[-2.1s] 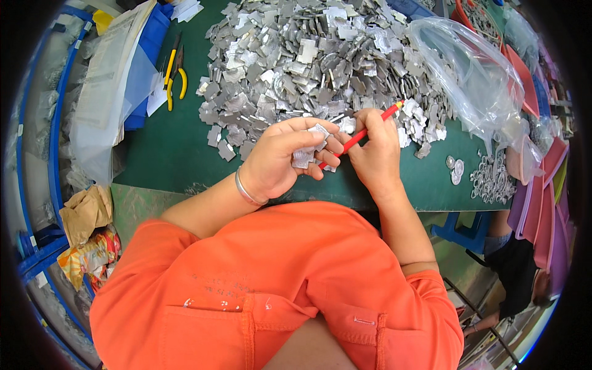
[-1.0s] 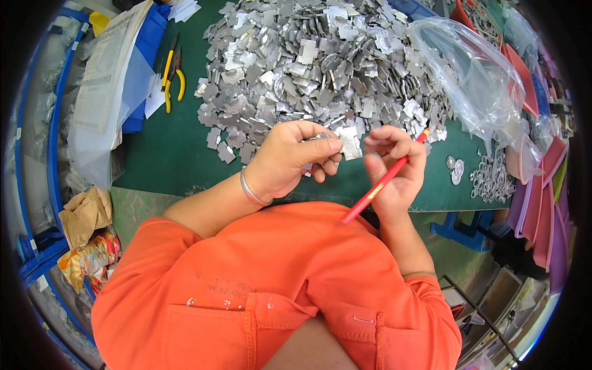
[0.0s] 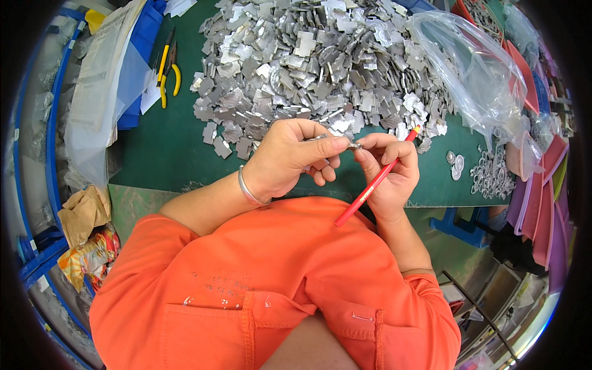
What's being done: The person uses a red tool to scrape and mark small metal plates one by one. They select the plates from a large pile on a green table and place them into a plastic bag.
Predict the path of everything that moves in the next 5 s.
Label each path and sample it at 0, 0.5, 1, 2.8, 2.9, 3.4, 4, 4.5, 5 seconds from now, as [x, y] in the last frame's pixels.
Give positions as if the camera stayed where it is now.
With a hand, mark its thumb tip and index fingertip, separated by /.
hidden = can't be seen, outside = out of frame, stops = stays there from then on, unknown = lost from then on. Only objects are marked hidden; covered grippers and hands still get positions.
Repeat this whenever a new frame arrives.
red pen-shaped scraper tool: [379, 178] [394, 179] [368, 127] [418, 174] [418, 174] [415, 185] [396, 176] [398, 182] [392, 183]
bunch of small metal plates: [316, 139] [317, 138] [316, 150] [316, 151] [316, 151] [316, 153] [317, 152] [318, 160] [318, 157]
small metal plate: hidden hidden [336, 103] [348, 129] [348, 129] [348, 136] [356, 137] [355, 143] [348, 138]
left hand: [338, 141]/[337, 150] [340, 144]/[342, 140] [325, 128]/[334, 132] [331, 131]/[334, 135] [330, 131]/[334, 135] [333, 138]/[336, 140] [335, 138]/[342, 135] [335, 136]/[345, 141] [331, 129]/[343, 136]
right hand: [358, 154]/[383, 159] [376, 148]/[402, 156] [356, 110]/[362, 107] [412, 143]/[395, 120] [409, 143]/[392, 124] [381, 142]/[383, 154] [363, 146]/[385, 144] [357, 150]/[389, 157] [350, 156]/[379, 158]

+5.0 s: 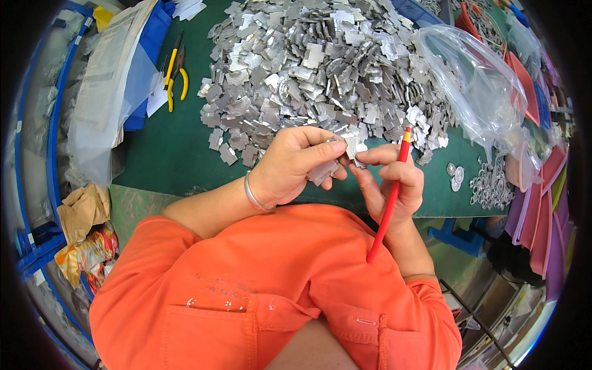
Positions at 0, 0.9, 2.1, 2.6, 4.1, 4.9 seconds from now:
red pen-shaped scraper tool: [393, 194] [394, 194] [389, 54] [408, 81] [378, 178] [396, 186]
bunch of small metal plates: [323, 167] [317, 173] [274, 124] [288, 123] [319, 139] [318, 161]
small metal plate: hidden hidden [341, 38] [345, 50] [357, 143] [357, 141]
left hand: [337, 141]/[347, 148] [342, 152]/[348, 155] [282, 114]/[288, 116] [305, 123]/[308, 118] [338, 140]/[343, 138] [341, 133]/[346, 145]
right hand: [354, 167]/[382, 170] [366, 162]/[391, 170] [351, 36]/[366, 31] [362, 47]/[385, 50] [365, 147]/[381, 154] [367, 153]/[400, 157]

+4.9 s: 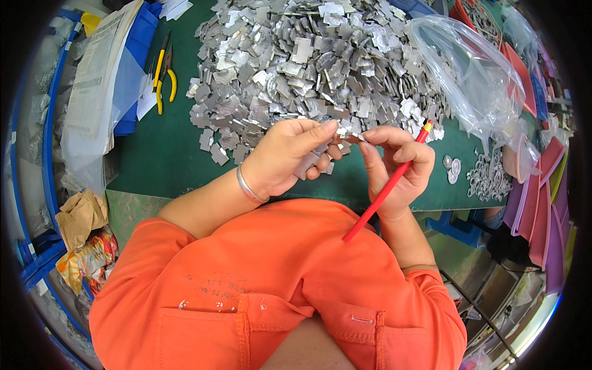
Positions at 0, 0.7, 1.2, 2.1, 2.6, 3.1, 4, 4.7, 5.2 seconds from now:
red pen-shaped scraper tool: [391, 182] [380, 195] [380, 137] [380, 178] [373, 177] [371, 193] [458, 105] [375, 92] [404, 131]
bunch of small metal plates: [311, 158] [312, 161] [303, 155] [315, 143] [311, 154] [311, 157] hidden hidden hidden
small metal plate: [350, 137] [336, 146] hidden hidden hidden hidden hidden hidden hidden
small metal plate: hidden hidden [364, 107] [352, 137] [349, 145] [330, 147] hidden hidden hidden
left hand: [333, 129]/[339, 141] [335, 129]/[342, 134] [317, 132]/[329, 134] [333, 140]/[334, 142] [333, 131]/[336, 135] [327, 123]/[338, 131] [452, 45]/[484, 90] [327, 58]/[325, 55] [364, 83]/[363, 77]
right hand: [360, 149]/[395, 153] [360, 163]/[380, 168] [374, 107]/[391, 114] [355, 151]/[384, 152] [358, 148]/[378, 160] [346, 160]/[372, 169] [460, 61]/[467, 72] [352, 59]/[358, 53] [407, 110]/[415, 106]

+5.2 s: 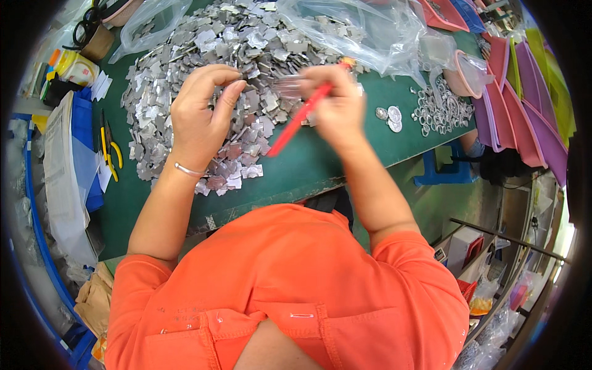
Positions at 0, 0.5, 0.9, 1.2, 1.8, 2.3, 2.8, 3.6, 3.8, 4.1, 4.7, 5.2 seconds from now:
red pen-shaped scraper tool: [308, 106] [371, 125] [320, 140] [325, 156] [296, 162] [302, 159] [314, 155] [333, 145] [338, 139] [319, 147] [314, 151] [314, 154]
small metal plate: [289, 87] [294, 107] [298, 122] [283, 136] [254, 136] [255, 135] [256, 138] [258, 148] [257, 146] [251, 140] [254, 134] [263, 134]
left hand: [239, 86]/[235, 81] [252, 135]/[250, 131] [272, 145]/[270, 134] [269, 139]/[270, 134] [246, 139]/[249, 131] [235, 137]/[251, 140] [249, 146]/[252, 140] [254, 155]/[254, 145] [250, 154]/[250, 146] [241, 145]/[246, 137] [239, 140]/[240, 125] [241, 142]/[246, 136]
right hand: [303, 86]/[307, 79] [370, 106]/[379, 106] [307, 117]/[322, 120] [297, 130]/[313, 128] [270, 145]/[288, 133] [274, 138]/[292, 128] [290, 114]/[287, 107] [280, 132]/[287, 138] [282, 134]/[285, 140] [279, 120]/[280, 111] [272, 140]/[288, 123] [276, 139]/[295, 128]

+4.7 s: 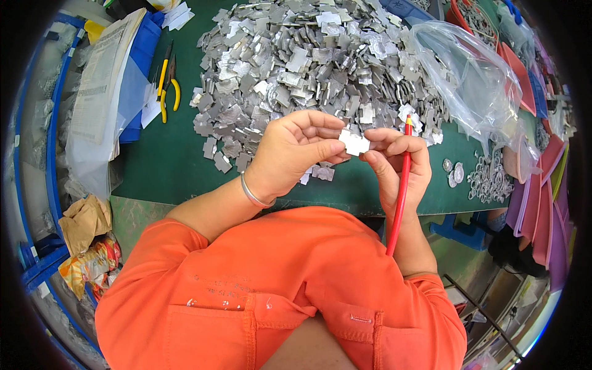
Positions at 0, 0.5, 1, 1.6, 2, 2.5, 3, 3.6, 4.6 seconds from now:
red pen-shaped scraper tool: [403, 185] [401, 188] [401, 185] [415, 189] [426, 181] [377, 94] [410, 152] [398, 187] [379, 189]
small metal plate: [354, 142] [362, 147] [357, 146] [351, 89] hidden hidden hidden hidden hidden
small metal plate: hidden hidden hidden hidden hidden [359, 70] [348, 126] [350, 146] [342, 149]
left hand: [338, 142]/[340, 126] [338, 144]/[341, 140] [340, 150]/[341, 139] [335, 79]/[342, 71] outside outside [343, 127]/[343, 114] [340, 154]/[342, 141] [328, 158]/[325, 140]
right hand: [368, 156]/[390, 148] [371, 157]/[396, 157] [374, 148]/[395, 148] [393, 148]/[412, 147] [409, 137]/[420, 139] [370, 67]/[383, 69] [366, 118]/[385, 119] [368, 153]/[391, 157] [356, 154]/[380, 152]

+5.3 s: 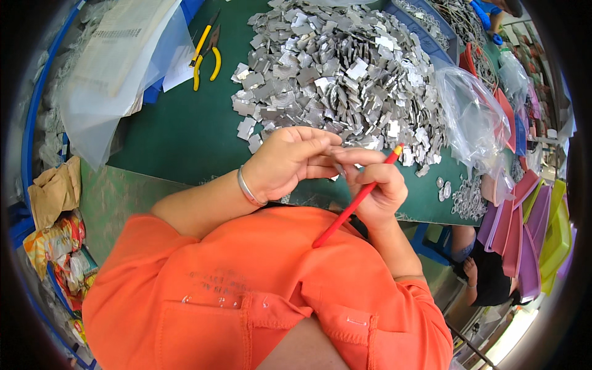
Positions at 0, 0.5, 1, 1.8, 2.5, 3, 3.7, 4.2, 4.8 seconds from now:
red pen-shaped scraper tool: [361, 194] [380, 141] [379, 132] [385, 181] [391, 186] [396, 193] [350, 105] [410, 165] [401, 181]
small metal plate: [337, 163] [321, 150] [316, 126] hidden hidden [329, 140] [308, 140] [325, 127] [330, 137]
small metal plate: hidden hidden [355, 102] [368, 144] [370, 147] [371, 150] hidden hidden hidden
small metal plate: hidden hidden hidden hidden hidden hidden hidden [363, 125] [365, 144]
left hand: [326, 136]/[340, 145] [328, 128]/[330, 128] [336, 121]/[335, 114] [351, 133]/[355, 134] [355, 140]/[357, 140] [353, 143]/[354, 137] [324, 110]/[327, 111] [350, 125]/[350, 124] [356, 138]/[354, 134]
right hand: [349, 162]/[364, 173] [366, 105]/[380, 112] [367, 101]/[382, 107] [376, 149]/[391, 159] [380, 155]/[398, 163] [385, 158]/[400, 162] [343, 88]/[362, 85] [374, 133]/[393, 130] [371, 152]/[392, 152]

